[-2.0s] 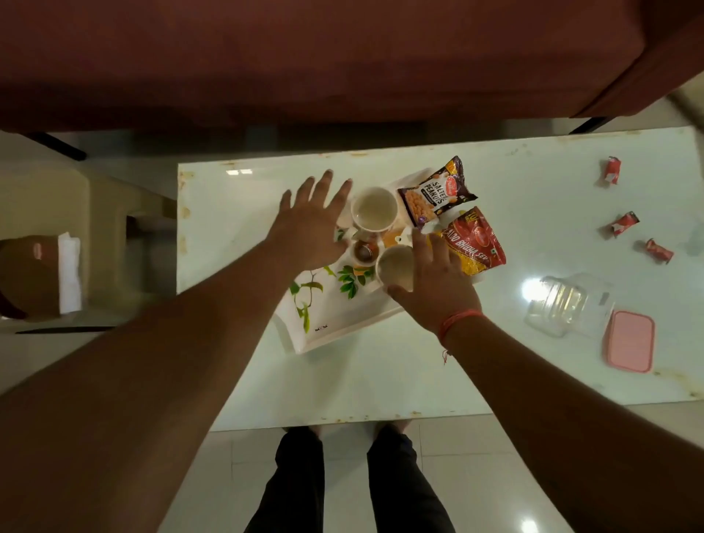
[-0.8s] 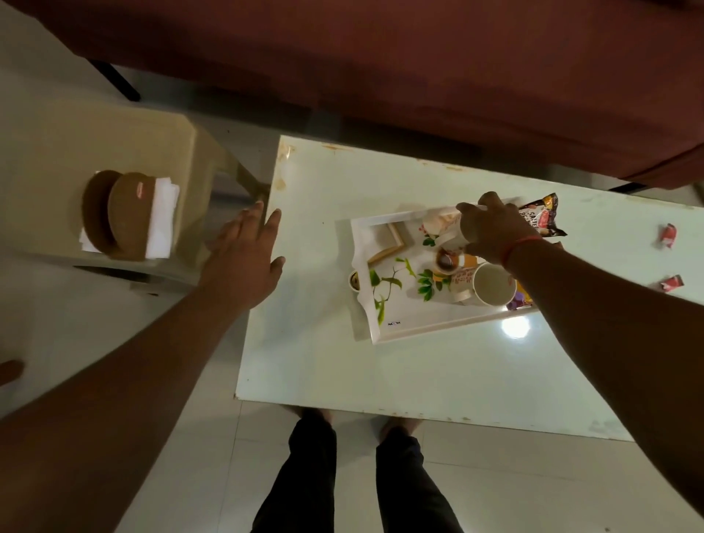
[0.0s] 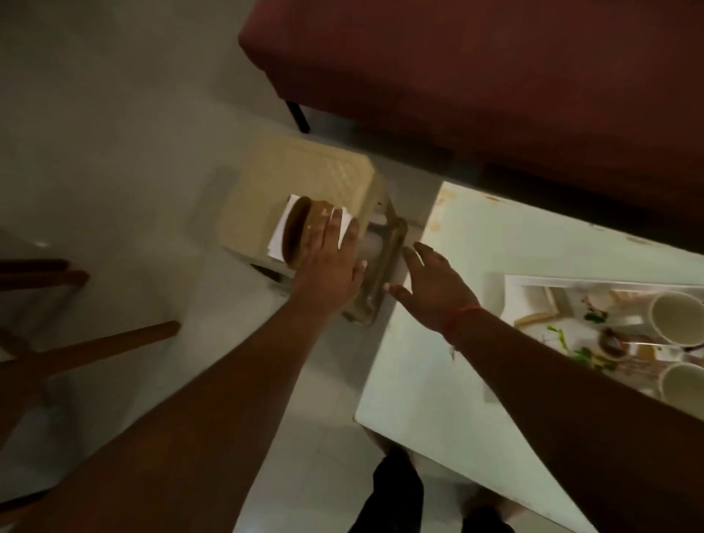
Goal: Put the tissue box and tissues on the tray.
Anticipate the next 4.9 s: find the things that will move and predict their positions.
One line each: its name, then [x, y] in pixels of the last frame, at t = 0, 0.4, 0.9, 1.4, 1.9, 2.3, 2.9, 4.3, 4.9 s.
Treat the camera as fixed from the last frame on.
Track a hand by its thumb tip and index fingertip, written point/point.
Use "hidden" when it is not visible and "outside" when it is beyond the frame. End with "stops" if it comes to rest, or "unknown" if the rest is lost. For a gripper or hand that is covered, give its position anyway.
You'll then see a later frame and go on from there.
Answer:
brown wooden tissue holder: [303, 229] [309, 224] [347, 224] [553, 335] [559, 341] [556, 347] stops
stack of white tissues: [283, 227] [283, 227] [283, 227] [283, 227] [283, 227] [283, 227] [283, 227] [359, 283] [516, 359]
left hand: [364, 262]/[355, 219] [283, 220]/[286, 222] [332, 220]/[341, 229] [556, 340]/[562, 351] [564, 343]/[578, 349] [542, 345]/[546, 350] [346, 296]/[348, 305] [334, 292]/[332, 286] [523, 397]/[534, 373]
right hand: [387, 284]/[405, 248] [297, 244]/[302, 232] [337, 240]/[338, 228] [567, 357]/[567, 348] [572, 371]/[567, 348] [572, 385]/[593, 355] [402, 338]/[407, 316] [374, 290]/[374, 280] [540, 403]/[524, 371]

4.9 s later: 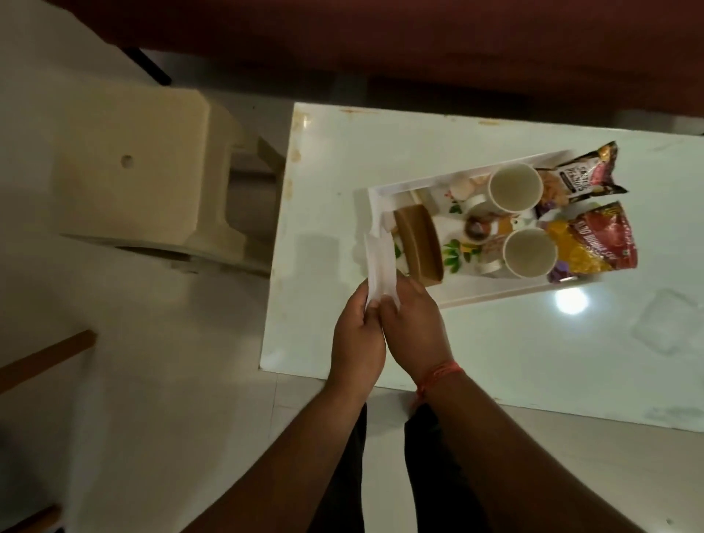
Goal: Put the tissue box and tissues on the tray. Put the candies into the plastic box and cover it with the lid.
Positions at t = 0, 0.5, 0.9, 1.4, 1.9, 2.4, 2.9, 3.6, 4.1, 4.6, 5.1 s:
stack of white tissues: [381, 267] [435, 274] [446, 269] [427, 237] [422, 242] [421, 248] [423, 254] [426, 235] stops
white floral serving tray: [481, 231] [481, 231] [481, 231] [481, 231] [481, 231] [481, 231] [481, 231] [474, 230] [476, 231] [492, 240] [493, 239]
left hand: [373, 299]/[382, 274] [458, 350]/[440, 289] [448, 283]/[441, 281] [421, 215]/[419, 202] [409, 198]/[414, 196] [409, 200]/[411, 199] [410, 202]/[412, 204] [365, 250]/[363, 242] [374, 218]/[379, 225] [399, 193]/[396, 206] [402, 189]/[400, 203]
right hand: [389, 299]/[376, 274] [437, 290]/[426, 292] [467, 295]/[462, 285] [452, 273]/[455, 263] [440, 286]/[442, 269] [428, 280]/[447, 271] [444, 279]/[445, 274] [692, 255]/[667, 270] [658, 172]/[596, 213] [683, 206]/[613, 246] [683, 214]/[611, 250]

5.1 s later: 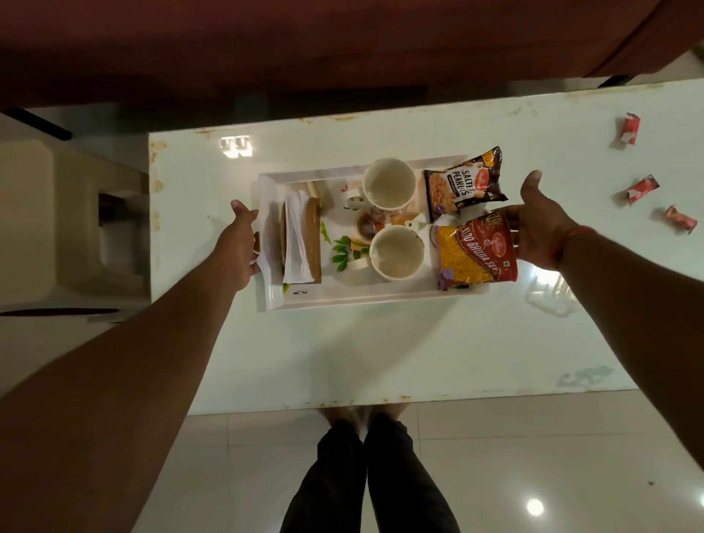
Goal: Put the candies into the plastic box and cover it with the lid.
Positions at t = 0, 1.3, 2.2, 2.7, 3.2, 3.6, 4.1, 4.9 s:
clear plastic box: [553, 291] [633, 280] [650, 220] stops
red wrapped candy: [641, 189] [641, 189] [641, 189] [627, 200] [561, 235] stops
red wrapped candy: [681, 219] [681, 219] [681, 219] [681, 219] [642, 222] [608, 225] [577, 239] [577, 239]
left hand: [246, 199]/[262, 214] [605, 288]/[595, 257] [556, 248]/[530, 253] [563, 300]/[543, 295] [564, 292]/[557, 291] [560, 299]/[562, 299] [550, 292]/[548, 295] [563, 309]/[564, 310]
right hand: [528, 171]/[486, 221] [642, 281]/[648, 268] [648, 207]/[651, 179] [628, 206]/[630, 205] [674, 234]/[683, 214] [622, 223]/[624, 216] [626, 142]/[629, 112] [640, 226]/[646, 209]

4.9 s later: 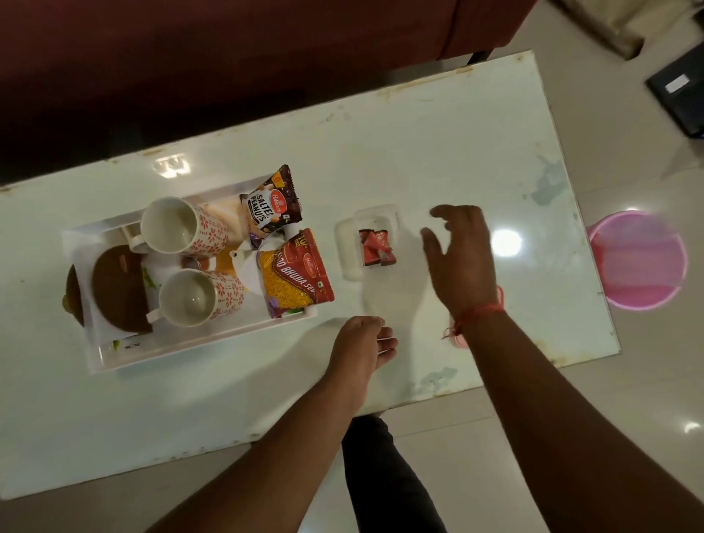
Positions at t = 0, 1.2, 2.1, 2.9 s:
pink plastic lid: [484, 313] [399, 260] [380, 235] [368, 241]
left hand: [380, 325]/[386, 323] [379, 249]/[367, 227] [357, 240]/[345, 210] [335, 226]/[319, 214]
right hand: [426, 232]/[432, 212] [428, 256]/[429, 242] [418, 231]/[408, 223] [403, 222]/[418, 221]

